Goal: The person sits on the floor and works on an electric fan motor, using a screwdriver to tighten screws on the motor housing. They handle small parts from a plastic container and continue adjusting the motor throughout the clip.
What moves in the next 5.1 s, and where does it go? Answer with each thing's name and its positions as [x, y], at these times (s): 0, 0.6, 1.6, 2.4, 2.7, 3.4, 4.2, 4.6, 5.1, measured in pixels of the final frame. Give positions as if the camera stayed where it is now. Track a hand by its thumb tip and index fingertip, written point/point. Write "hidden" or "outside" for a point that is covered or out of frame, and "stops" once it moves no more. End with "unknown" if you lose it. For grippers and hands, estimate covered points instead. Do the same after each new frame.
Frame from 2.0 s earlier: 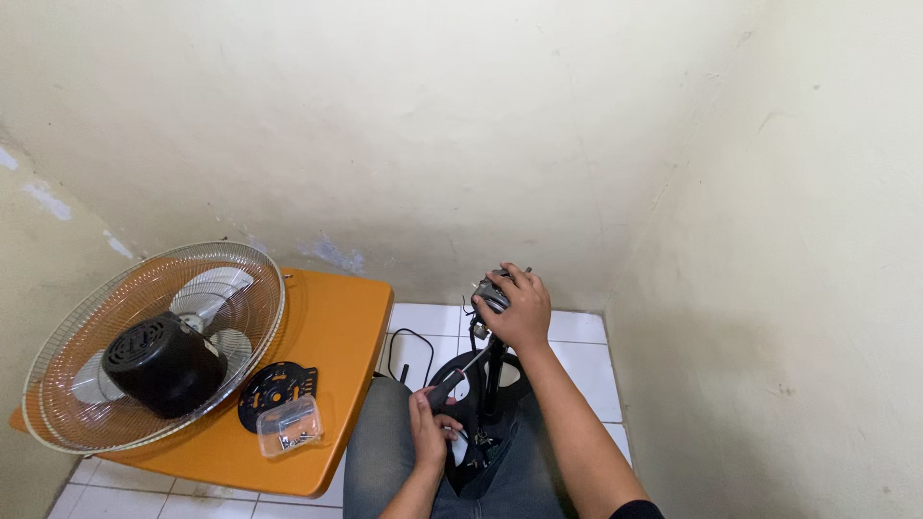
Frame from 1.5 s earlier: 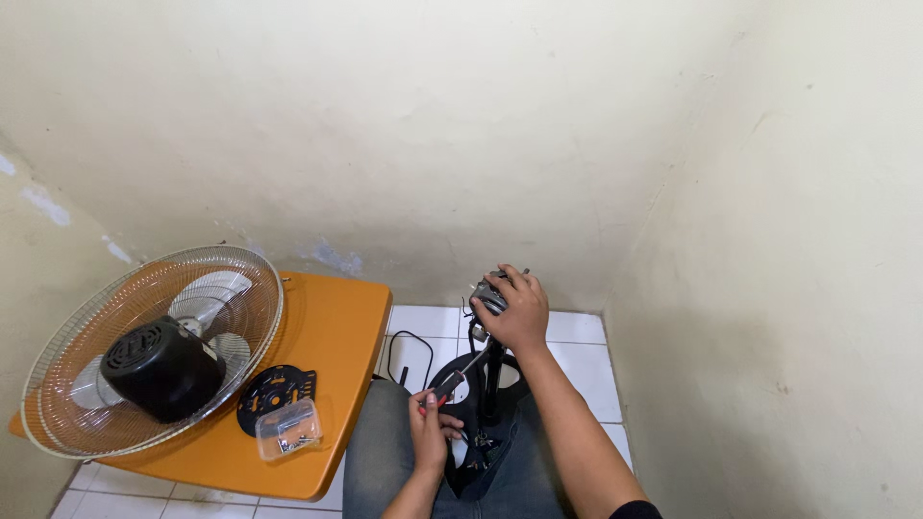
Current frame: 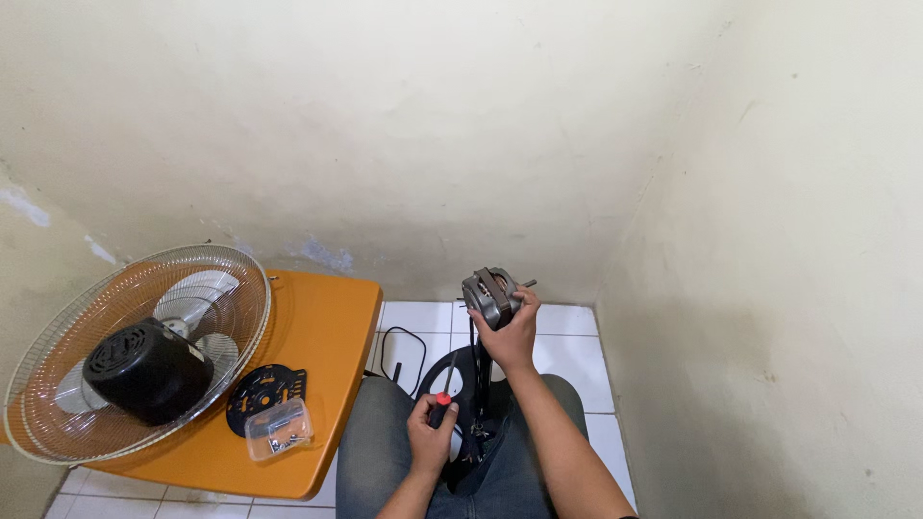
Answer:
red and black screwdriver: [443, 399] [429, 403] [426, 399] [355, 420] [268, 452] [257, 455] [298, 449] stops
clear plastic parts container: [278, 430] [278, 430] [278, 430] [278, 430] [278, 430] [278, 420] [303, 412] stops
left hand: [454, 407]/[449, 409] [445, 402]/[448, 413] [442, 398]/[446, 408] [377, 417]/[378, 436] [283, 450]/[284, 445] [271, 450]/[264, 433] [308, 446]/[295, 424] stops
right hand: [471, 312]/[516, 292] [466, 313]/[505, 305] [467, 322]/[502, 304] [470, 339]/[510, 310] [419, 376]/[446, 352] [302, 422]/[303, 414] [319, 405]/[314, 395] [324, 398]/[324, 396] [321, 412]/[322, 403]

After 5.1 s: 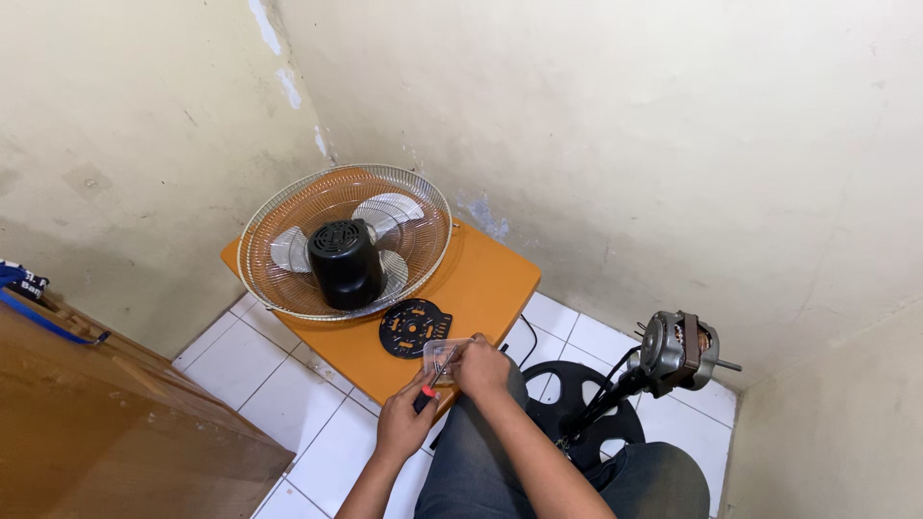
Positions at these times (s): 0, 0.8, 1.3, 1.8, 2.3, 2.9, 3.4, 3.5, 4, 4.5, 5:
right hand: [453, 369]/[456, 361] [462, 359]/[457, 356] [456, 361]/[448, 349] [451, 364]/[454, 358] [450, 358]/[449, 353] [436, 369]/[434, 359] [441, 367]/[446, 360] [442, 366]/[447, 358] [442, 363]/[447, 355] [442, 373]/[445, 361] [442, 374]/[448, 363]

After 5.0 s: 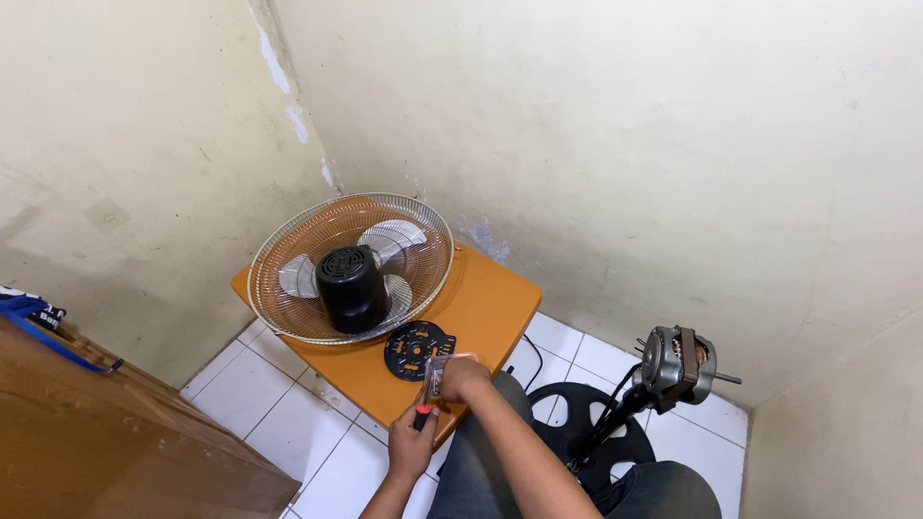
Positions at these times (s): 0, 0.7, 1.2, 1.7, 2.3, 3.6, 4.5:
red and black screwdriver: [423, 407] [423, 405] [423, 405] [428, 402] [419, 382] [419, 375] [401, 378]
left hand: [436, 410]/[436, 408] [436, 407]/[435, 409] [436, 408]/[435, 410] [439, 406]/[427, 379] [433, 392]/[429, 378] [430, 380]/[425, 376] [417, 379]/[417, 379]
right hand: [446, 393]/[452, 382] [454, 392]/[455, 386] [449, 390]/[451, 388] [444, 376]/[441, 371] [467, 331]/[461, 335] [442, 374]/[441, 374] [438, 371]/[443, 376]

